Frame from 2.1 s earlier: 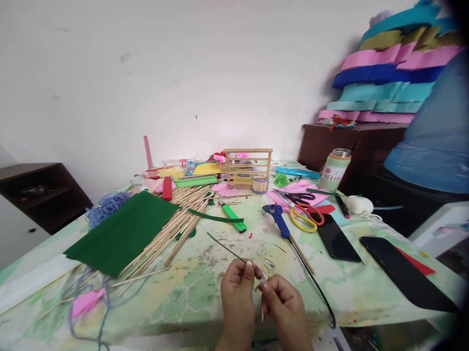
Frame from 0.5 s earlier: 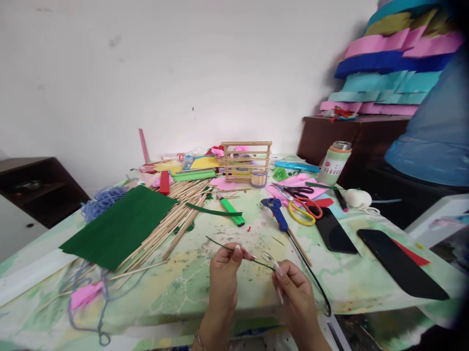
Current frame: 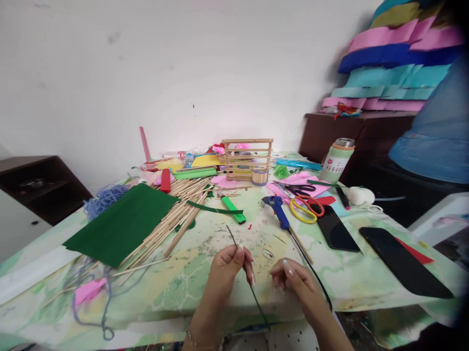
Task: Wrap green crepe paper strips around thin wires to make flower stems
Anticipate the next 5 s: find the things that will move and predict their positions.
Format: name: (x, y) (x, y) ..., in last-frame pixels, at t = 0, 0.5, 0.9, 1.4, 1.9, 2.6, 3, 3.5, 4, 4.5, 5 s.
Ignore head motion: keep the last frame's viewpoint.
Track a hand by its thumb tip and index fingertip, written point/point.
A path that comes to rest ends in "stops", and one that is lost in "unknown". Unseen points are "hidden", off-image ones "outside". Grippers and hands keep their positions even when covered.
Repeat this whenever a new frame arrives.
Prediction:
thin wire partly wrapped in green paper: (245, 270) (273, 286) (268, 268) (244, 249) (207, 260) (170, 248) (205, 248) (228, 271) (225, 279) (225, 276) (238, 277)
green crepe paper strip: (215, 210) (215, 210) (215, 210) (215, 210) (203, 209) (213, 206) (247, 227) (272, 257) (274, 254) (274, 254) (282, 259)
left hand: (246, 247)/(252, 264) (284, 286)/(283, 309) (269, 272)/(268, 294) (250, 248)/(253, 255) (204, 232)/(204, 232) (168, 225)/(171, 224) (219, 219)/(219, 222) (239, 242)/(236, 237) (238, 248)/(238, 245) (238, 246)/(242, 254) (250, 253)/(251, 264)
right hand: (282, 265)/(271, 276) (279, 257)/(277, 263) (286, 247)/(285, 255) (247, 232)/(250, 239) (223, 215)/(219, 217) (225, 214)/(226, 223) (271, 242)/(266, 248) (280, 258)/(284, 274) (276, 254)/(281, 267) (275, 254)/(280, 267) (265, 264)/(261, 256)

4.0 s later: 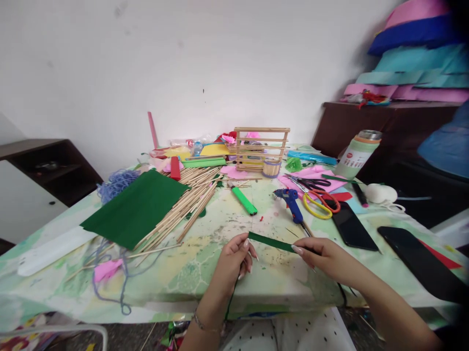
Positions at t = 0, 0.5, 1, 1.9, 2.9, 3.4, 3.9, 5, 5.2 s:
thin wire partly wrapped in green paper: (239, 268) (239, 266) (252, 268) (259, 252) (258, 255) (243, 258) (219, 200) (215, 212) (215, 212)
green crepe paper strip: (289, 248) (290, 247) (299, 254) (318, 268) (319, 282) (286, 263) (294, 239) (302, 224) (296, 227)
left hand: (253, 239)/(250, 236) (254, 238)/(255, 245) (266, 245)/(265, 256) (266, 247)/(263, 258) (267, 249)/(265, 255) (254, 236)/(250, 239) (227, 200)/(228, 196) (280, 259)/(284, 268) (260, 245)/(263, 254)
right hand: (292, 248)/(295, 261) (290, 247)/(294, 261) (281, 257)/(275, 248) (267, 249)/(270, 252) (270, 248)/(264, 245) (277, 256)/(273, 255) (297, 233)/(293, 232) (319, 210)/(319, 211) (322, 220)/(321, 221)

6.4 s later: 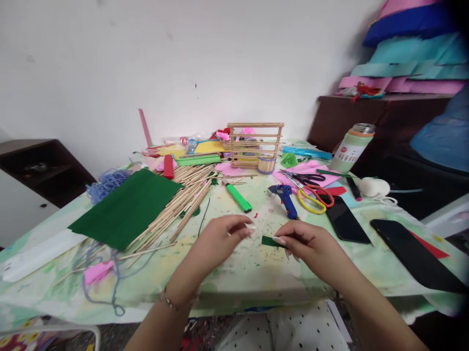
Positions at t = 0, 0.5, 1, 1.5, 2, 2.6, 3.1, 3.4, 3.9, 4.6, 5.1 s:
thin wire partly wrapped in green paper: (206, 210) (208, 193) (294, 144) (336, 97) (334, 99) (329, 92) (340, 99) (338, 98) (327, 102) (323, 110) (329, 108)
green crepe paper strip: (282, 243) (316, 212) (340, 170) (332, 159) (332, 160) (329, 158) (317, 156) (312, 151) (308, 158) (324, 162) (324, 156)
left hand: (250, 225)/(250, 225) (212, 201)/(210, 203) (290, 135)/(284, 137) (302, 140)/(312, 134) (307, 139)/(315, 134) (300, 125)/(295, 148) (306, 134)/(303, 149) (303, 131)/(305, 146) (299, 131)/(295, 149) (300, 138)/(306, 143) (302, 131)/(299, 154)
right hand: (277, 237)/(275, 242) (285, 193)/(285, 197) (323, 132)/(319, 141) (319, 132)/(315, 136) (311, 131)/(304, 133) (305, 138)/(306, 126) (306, 131)/(303, 125) (308, 126)/(312, 112) (303, 135)/(309, 126) (308, 133)/(316, 121) (307, 136)/(319, 117)

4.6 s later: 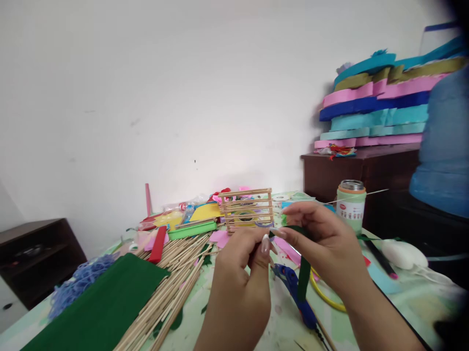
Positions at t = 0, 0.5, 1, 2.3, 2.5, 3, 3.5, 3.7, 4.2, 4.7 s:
thin wire partly wrapped in green paper: (271, 234) (274, 236) (274, 240) (242, 227) (244, 227) (238, 219) (246, 222) (247, 222) (251, 226) (258, 226)
green crepe paper strip: (304, 273) (301, 266) (294, 263) (301, 296) (292, 293) (264, 226) (278, 286) (277, 282) (279, 277) (283, 269)
left hand: (269, 240)/(279, 242) (268, 234)/(273, 258) (265, 236)/(275, 241) (247, 218)/(249, 226) (249, 218)/(251, 227) (240, 214)/(239, 218) (248, 218)/(256, 230) (250, 219)/(256, 239) (253, 224)/(262, 240) (261, 225)/(265, 222)
right hand: (278, 228)/(284, 214) (278, 232)/(285, 213) (277, 244)/(281, 245) (300, 233)/(282, 210) (290, 211)/(278, 221) (255, 228)/(252, 239) (256, 230)/(259, 225) (259, 227)/(258, 224) (267, 221)/(263, 228) (270, 219)/(267, 228)

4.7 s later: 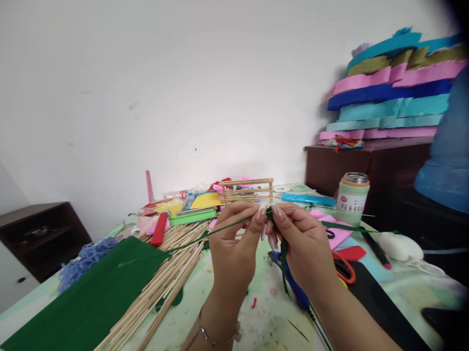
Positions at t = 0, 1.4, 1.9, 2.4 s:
thin wire partly wrapped in green paper: (260, 214) (185, 204) (169, 187) (164, 191)
green crepe paper strip: (284, 255) (272, 323) outside outside
left hand: (263, 212)/(267, 210) (192, 193)/(199, 192) (156, 189)/(170, 180) (165, 183)/(177, 183)
right hand: (273, 206)/(269, 215) (245, 283)/(245, 277) outside (295, 305)/(310, 297)

